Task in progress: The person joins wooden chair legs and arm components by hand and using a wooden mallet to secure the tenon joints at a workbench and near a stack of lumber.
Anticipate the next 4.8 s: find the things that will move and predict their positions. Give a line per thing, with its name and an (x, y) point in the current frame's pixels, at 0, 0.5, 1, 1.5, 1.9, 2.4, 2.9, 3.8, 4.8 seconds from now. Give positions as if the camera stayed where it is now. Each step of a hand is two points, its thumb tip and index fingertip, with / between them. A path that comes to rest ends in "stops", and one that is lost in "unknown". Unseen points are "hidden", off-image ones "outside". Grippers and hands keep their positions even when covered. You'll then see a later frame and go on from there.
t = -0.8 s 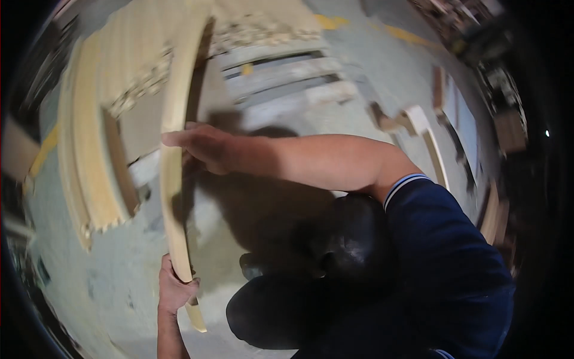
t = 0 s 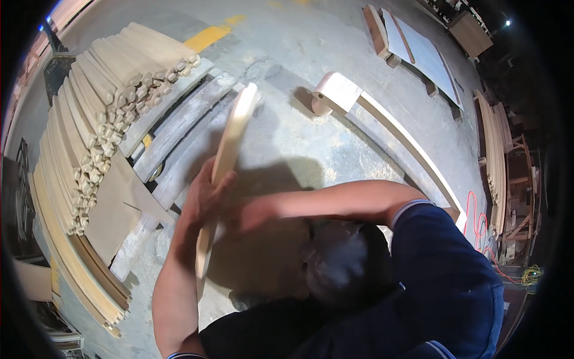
long light wooden rail with tenon ends: (218, 184) (271, 166) (280, 159) (284, 154) (285, 156) (281, 146) stops
left hand: (233, 175)/(224, 158) (288, 157)/(279, 146) (295, 150)/(284, 140) (300, 145)/(288, 139) (301, 151)/(289, 138) (298, 141)/(286, 131) (295, 143)/(283, 135) (296, 145)/(282, 138) (286, 152)/(287, 133)
right hand: (230, 240)/(231, 232) (331, 109)/(325, 72) (336, 105)/(326, 72) (337, 102)/(327, 70) (338, 101)/(331, 70) (339, 102)/(331, 71) (336, 106)/(329, 77) (323, 99)/(324, 77) (322, 82)/(324, 78)

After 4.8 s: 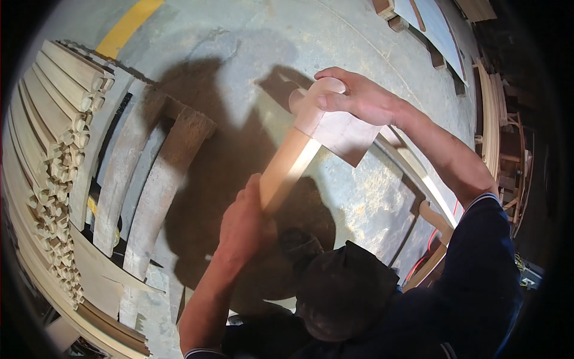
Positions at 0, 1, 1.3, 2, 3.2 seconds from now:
long light wooden rail with tenon ends: (257, 211) (257, 214) (256, 212) (259, 209) (240, 230)
left hand: (263, 213)/(262, 180) (332, 146)/(307, 129) (289, 181)/(281, 161) (291, 176)/(287, 125) (235, 265)/(211, 230)
right hand: (318, 103)/(318, 79) (326, 91)/(319, 76) (345, 48)/(325, 58) (329, 46)/(311, 62) (381, 117)/(369, 98)

